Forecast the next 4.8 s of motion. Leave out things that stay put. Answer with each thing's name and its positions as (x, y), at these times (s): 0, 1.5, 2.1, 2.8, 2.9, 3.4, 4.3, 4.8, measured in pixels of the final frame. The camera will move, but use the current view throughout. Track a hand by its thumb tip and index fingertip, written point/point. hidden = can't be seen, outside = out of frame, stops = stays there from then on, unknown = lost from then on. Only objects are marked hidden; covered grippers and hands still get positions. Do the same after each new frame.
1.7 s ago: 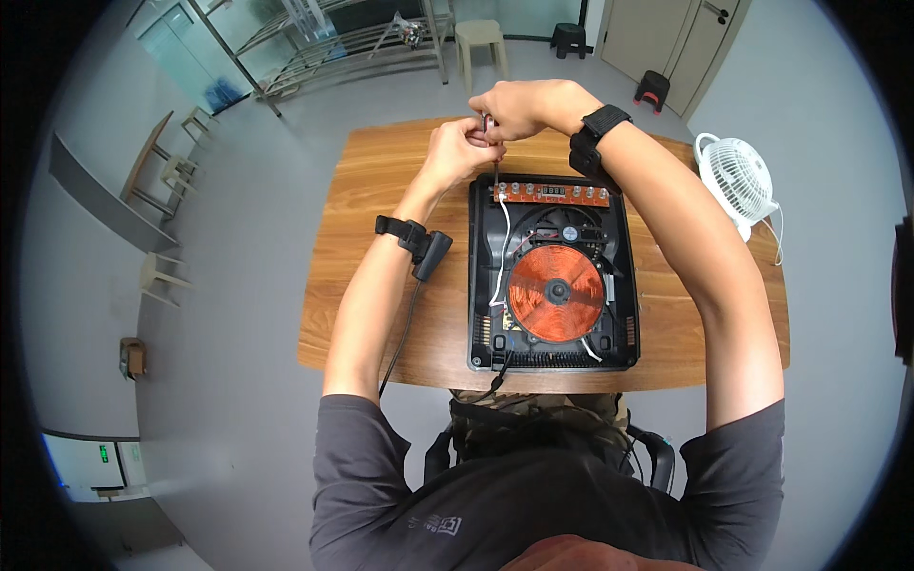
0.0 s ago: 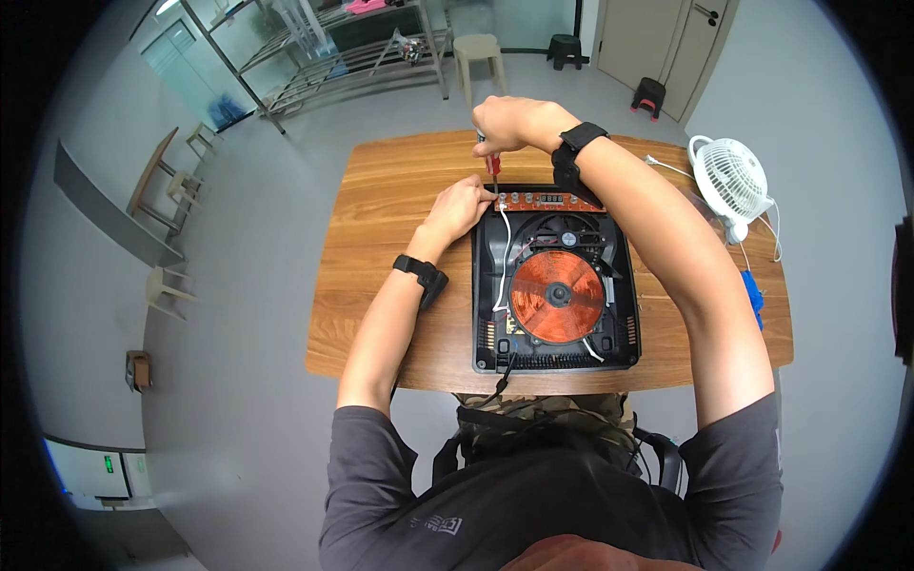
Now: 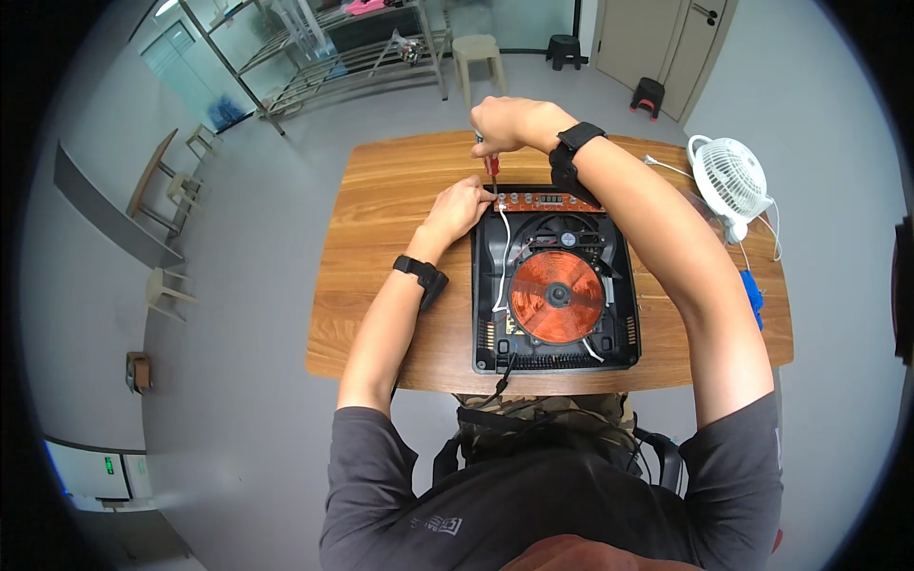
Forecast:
screwdriver with red and white handle: (491, 161) (497, 157) (497, 147) (518, 140) (512, 142) (504, 153) stops
left hand: (487, 204)/(493, 198) (489, 201)/(492, 201) (489, 203)/(492, 198) (481, 197)/(489, 196) (476, 196)/(487, 196) (476, 187)/(486, 186) (485, 180)/(490, 177) (502, 176)/(491, 164)
right hand: (478, 156)/(497, 139) (485, 151)/(499, 130) (500, 140)/(489, 119) (522, 131)/(517, 111) (517, 133)/(512, 112) (509, 145)/(502, 125) (505, 146)/(498, 126) (500, 147)/(499, 126)

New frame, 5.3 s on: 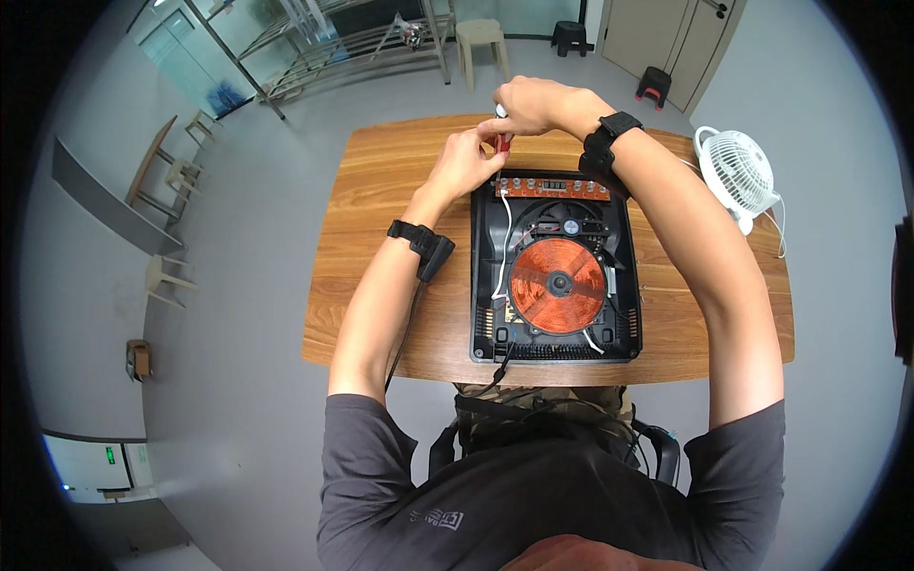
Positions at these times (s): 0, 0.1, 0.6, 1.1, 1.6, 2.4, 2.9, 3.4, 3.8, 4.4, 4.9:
screwdriver with red and white handle: (503, 141) (500, 142) (506, 143) (680, 187) (728, 241) (699, 232) (680, 218) (683, 209) (690, 187) (657, 138) (632, 137)
left hand: (504, 153)/(499, 141) (503, 154)/(502, 140) (509, 155)/(506, 143) (617, 217)/(618, 206) (629, 257)/(632, 253) (635, 242)/(636, 237) (635, 240)/(631, 239) (642, 238)/(630, 233) (647, 225)/(633, 221) (624, 181)/(607, 172) (612, 185)/(596, 173)
right hand: (483, 134)/(514, 114) (485, 136)/(510, 116) (493, 142)/(508, 120) (679, 169)/(697, 163) (729, 230)/(739, 222) (707, 222)/(715, 210) (688, 205)/(698, 187) (692, 193)/(700, 182) (700, 164)/(709, 172) (656, 110)/(667, 112) (620, 116)/(633, 110)

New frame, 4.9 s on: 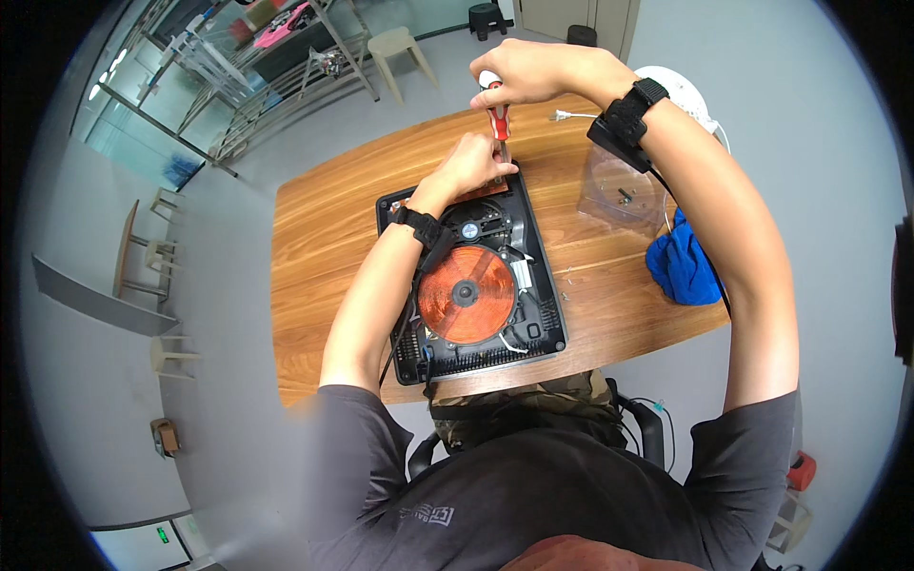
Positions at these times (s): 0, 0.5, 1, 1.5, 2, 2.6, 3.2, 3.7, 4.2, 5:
screwdriver with red and white handle: (498, 121) (501, 118) (493, 127) (499, 138) (499, 143) (498, 143) (499, 136) (504, 140) (504, 139) (494, 141)
left hand: (515, 171)/(496, 163) (513, 164)/(492, 162) (511, 165)/(490, 169) (518, 174)/(496, 179) (517, 179)/(498, 178) (500, 162)/(486, 152) (504, 149)/(494, 143) (511, 148)/(508, 140) (514, 147)/(501, 139) (504, 147)/(493, 142)
right hand: (473, 106)/(495, 90) (475, 102)/(501, 88) (471, 113)/(494, 100) (473, 121)/(496, 106) (474, 127)/(496, 112) (469, 126)/(502, 110) (484, 128)/(492, 106) (480, 127)/(510, 112) (482, 125)/(506, 113) (472, 137)/(489, 116)

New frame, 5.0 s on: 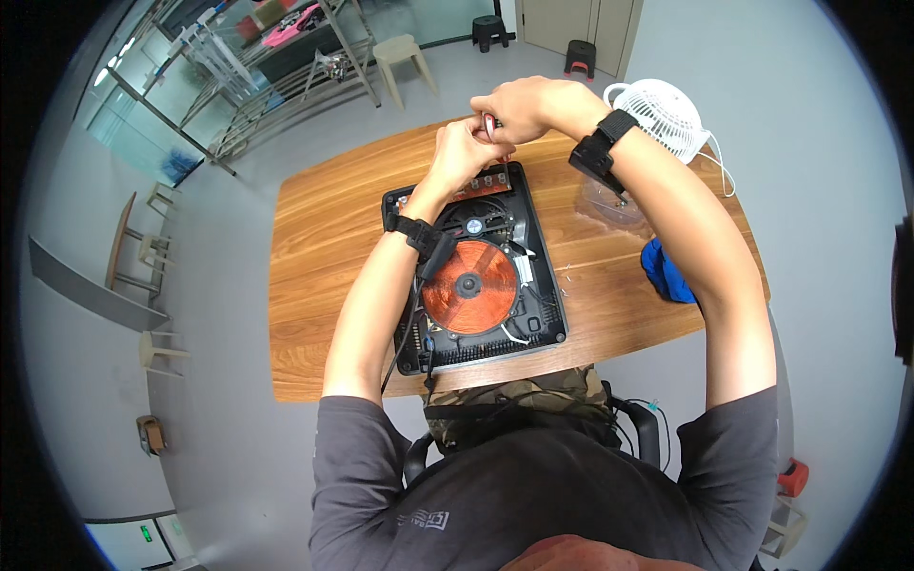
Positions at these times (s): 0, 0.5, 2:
right hand: (477, 138)/(492, 119) (488, 132)/(511, 120) (488, 128)/(497, 114)

